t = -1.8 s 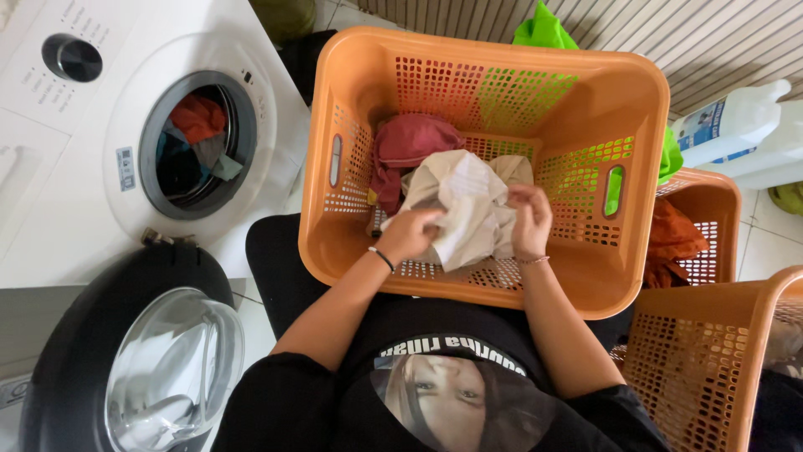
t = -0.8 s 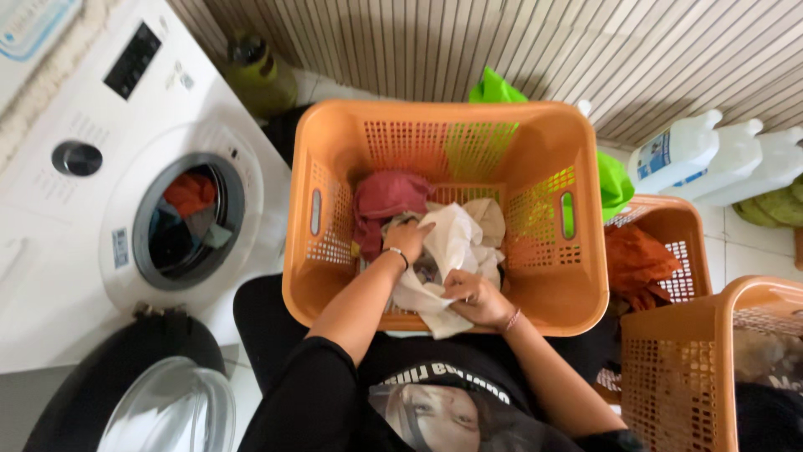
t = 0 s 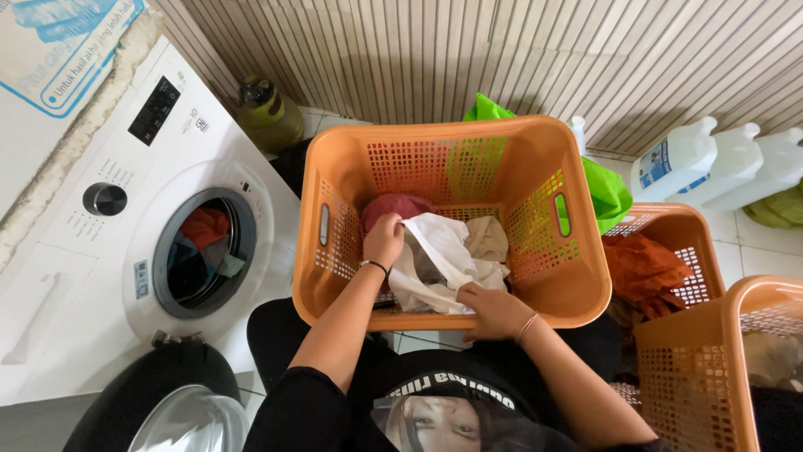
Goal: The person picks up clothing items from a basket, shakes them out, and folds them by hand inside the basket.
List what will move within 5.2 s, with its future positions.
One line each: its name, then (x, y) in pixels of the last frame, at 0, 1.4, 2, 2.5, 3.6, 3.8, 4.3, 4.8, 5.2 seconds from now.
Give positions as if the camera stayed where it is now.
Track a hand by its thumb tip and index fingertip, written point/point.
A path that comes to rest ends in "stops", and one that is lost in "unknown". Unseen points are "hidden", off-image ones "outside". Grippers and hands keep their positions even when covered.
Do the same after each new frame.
white garment: (434, 261) (469, 202) (450, 216) (443, 192) (425, 200) (438, 213) (458, 232) (439, 218) (413, 219)
left hand: (399, 223)/(399, 220) (412, 150)/(408, 143) (434, 174)/(428, 170) (386, 156)/(384, 158) (350, 159)/(350, 156) (348, 190)/(326, 177) (470, 262)/(438, 216) (412, 209)/(408, 196) (382, 206)/(364, 175)
right hand: (465, 334)/(458, 300) (537, 189)/(538, 177) (495, 204)/(489, 181) (525, 236)/(519, 229) (477, 235)/(475, 223) (507, 221)/(508, 214) (474, 215)/(470, 200) (479, 223)/(465, 213) (515, 216)/(453, 227)

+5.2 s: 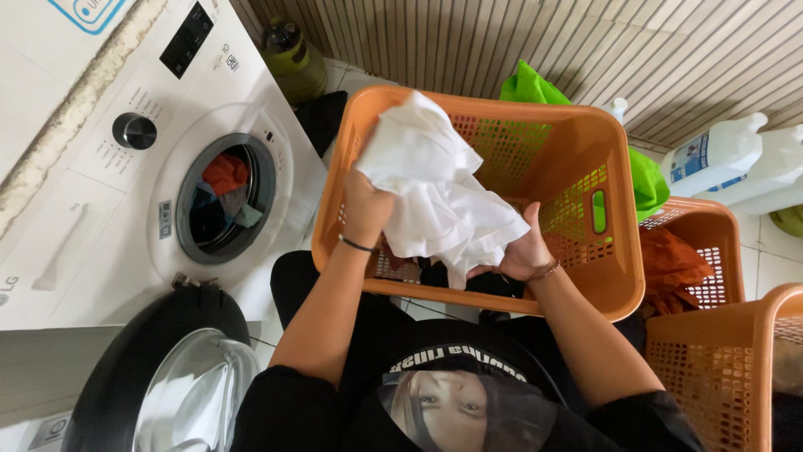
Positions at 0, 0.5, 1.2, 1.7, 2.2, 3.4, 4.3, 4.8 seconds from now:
white garment: (433, 191) (456, 190) (266, 157) (280, 194) (249, 175) hidden hidden hidden
pink and yellow garment: (385, 202) (385, 202) (385, 202) (385, 202) (385, 202) (385, 202) (415, 181) (452, 225)
left hand: (403, 173)/(388, 137) (442, 237)/(412, 177) (284, 203)/(250, 191) (269, 205)/(254, 200) (238, 185)/(232, 189) (393, 204)/(377, 160) (409, 286)/(392, 283) (415, 284)/(416, 268)
right hand: (542, 200)/(471, 204) (499, 225)/(480, 204) (427, 246)/(416, 212) (438, 258)/(430, 247) (433, 260)/(430, 253) (503, 331)/(474, 300) (426, 225)/(423, 203) (449, 259)/(443, 241)

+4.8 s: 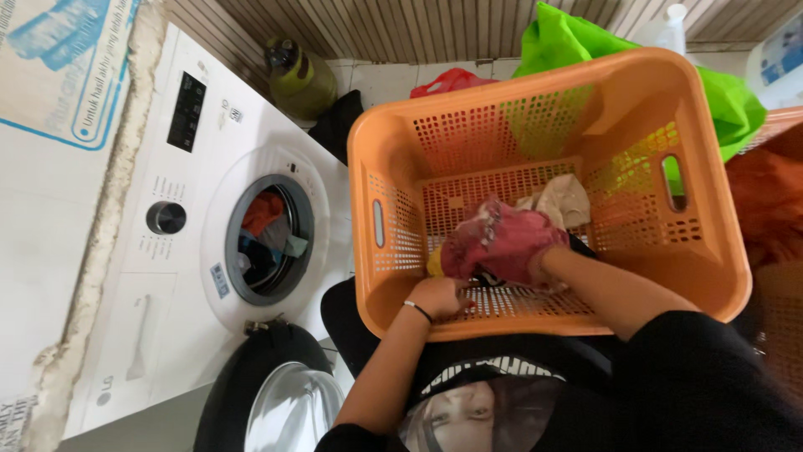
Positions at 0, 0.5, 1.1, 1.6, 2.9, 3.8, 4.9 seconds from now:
pink and yellow garment: (499, 244) (514, 235) (562, 224) (515, 218) (535, 211) (503, 237) (502, 254)
left hand: (473, 305)/(472, 284) (475, 299)/(472, 281) (501, 279)/(479, 220) (408, 190)/(423, 191) (436, 171)/(387, 154) (484, 231)/(487, 228) (475, 224)/(471, 224)
right hand: (505, 268)/(495, 248) (558, 246)/(554, 235) (598, 165)/(599, 172) (645, 146)/(653, 163) (634, 157)/(627, 156) (509, 247)/(515, 223) (522, 251)/(530, 219)

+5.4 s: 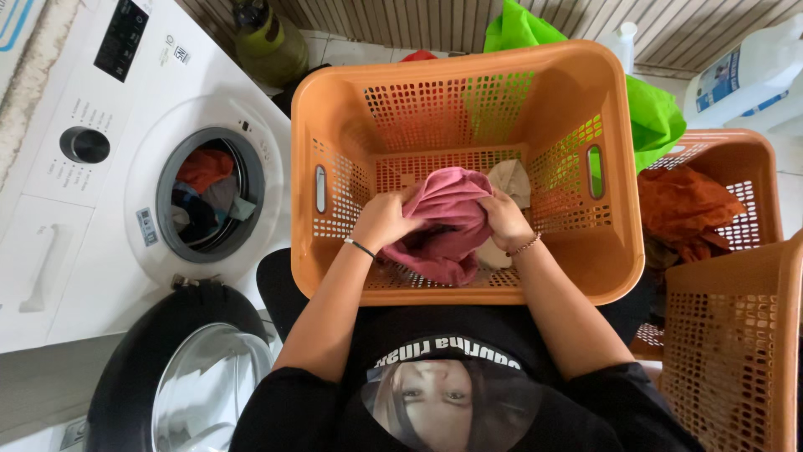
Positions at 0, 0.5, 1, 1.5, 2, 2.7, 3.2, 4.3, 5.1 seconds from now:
pink and yellow garment: (444, 223) (438, 219) (449, 208) (443, 209) (439, 203) (411, 212) (424, 214) (418, 217) (428, 220)
left hand: (419, 223)/(420, 186) (427, 200)/(427, 176) (446, 215)/(430, 220) (426, 214)/(426, 213) (406, 202)/(415, 200) (419, 192)/(414, 191) (426, 218)/(413, 196) (425, 205)/(426, 201) (423, 219)/(410, 198)
right hand: (474, 192)/(462, 185) (464, 204)/(458, 190) (481, 188)/(462, 183) (472, 190)/(454, 183) (475, 185)/(465, 180) (464, 201)/(466, 185) (436, 235)/(445, 211) (453, 213)/(456, 213) (475, 199)/(474, 202)

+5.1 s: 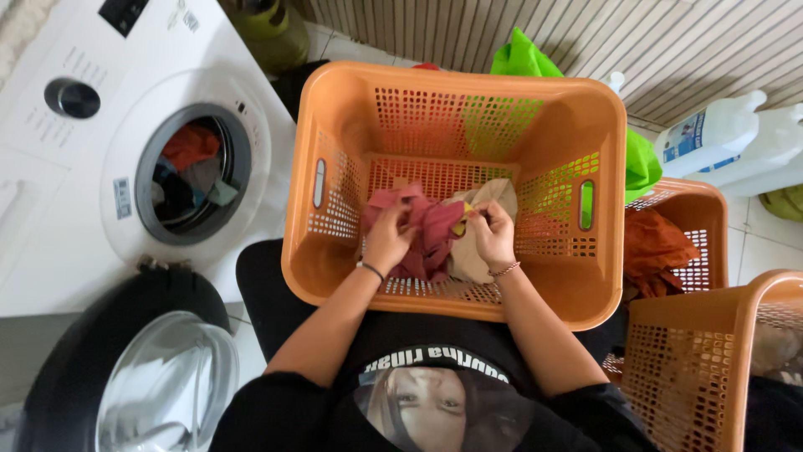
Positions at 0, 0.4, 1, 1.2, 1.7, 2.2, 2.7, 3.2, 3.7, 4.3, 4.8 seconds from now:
pink and yellow garment: (422, 229) (420, 217) (429, 220) (425, 217) (416, 229) (420, 227) (417, 227) (436, 226) (430, 221) (459, 209) (455, 209)
left hand: (417, 227)/(406, 205) (450, 309)/(464, 263) (465, 296)/(474, 250) (452, 243)/(436, 201) (424, 228)/(425, 230) (432, 250)/(427, 227) (418, 226)/(421, 227) (420, 251)/(419, 234) (416, 231)/(413, 231) (400, 230)/(399, 228) (394, 221)/(394, 213)
right hand: (470, 213)/(468, 215) (462, 218)/(465, 218) (475, 214)/(474, 216) (466, 217)/(466, 218) (453, 237)/(451, 231) (465, 225)/(466, 228) (460, 245)/(449, 237) (503, 224)/(497, 215) (438, 245)/(441, 233) (502, 203)/(494, 200) (505, 208)/(495, 201)

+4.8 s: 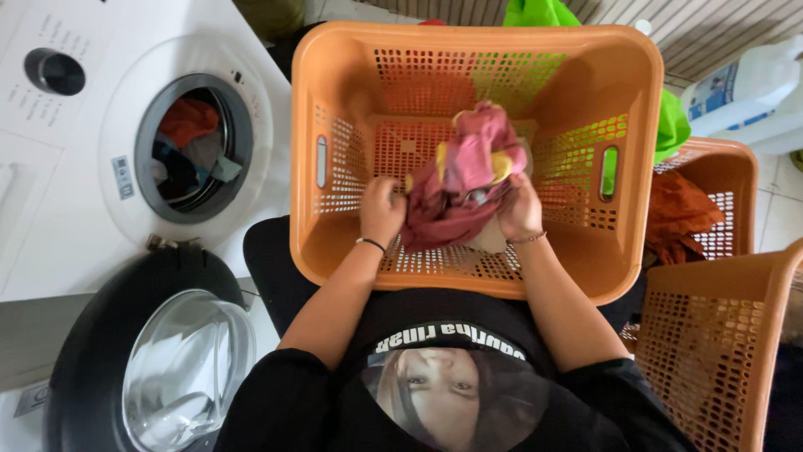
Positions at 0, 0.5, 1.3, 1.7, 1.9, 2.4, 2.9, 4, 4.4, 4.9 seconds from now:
pink and yellow garment: (462, 178) (449, 190) (425, 204) (427, 201) (425, 188) (443, 194) (438, 200) (418, 176) (430, 193) (446, 199)
left hand: (397, 193)/(397, 184) (404, 192)/(405, 191) (374, 181)/(379, 182) (389, 183)/(395, 186) (364, 176)/(370, 176) (420, 200)/(421, 193) (414, 202)/(408, 185) (346, 136)/(343, 133) (427, 171)/(417, 160) (448, 206)/(425, 177)
right hand: (514, 175)/(504, 168) (488, 190)/(480, 177) (474, 191)/(481, 197) (450, 210)/(454, 221) (466, 196)/(461, 198) (485, 187)/(474, 177) (486, 188)/(476, 172) (492, 187)/(495, 184) (464, 194)/(464, 177) (474, 179)/(464, 187)

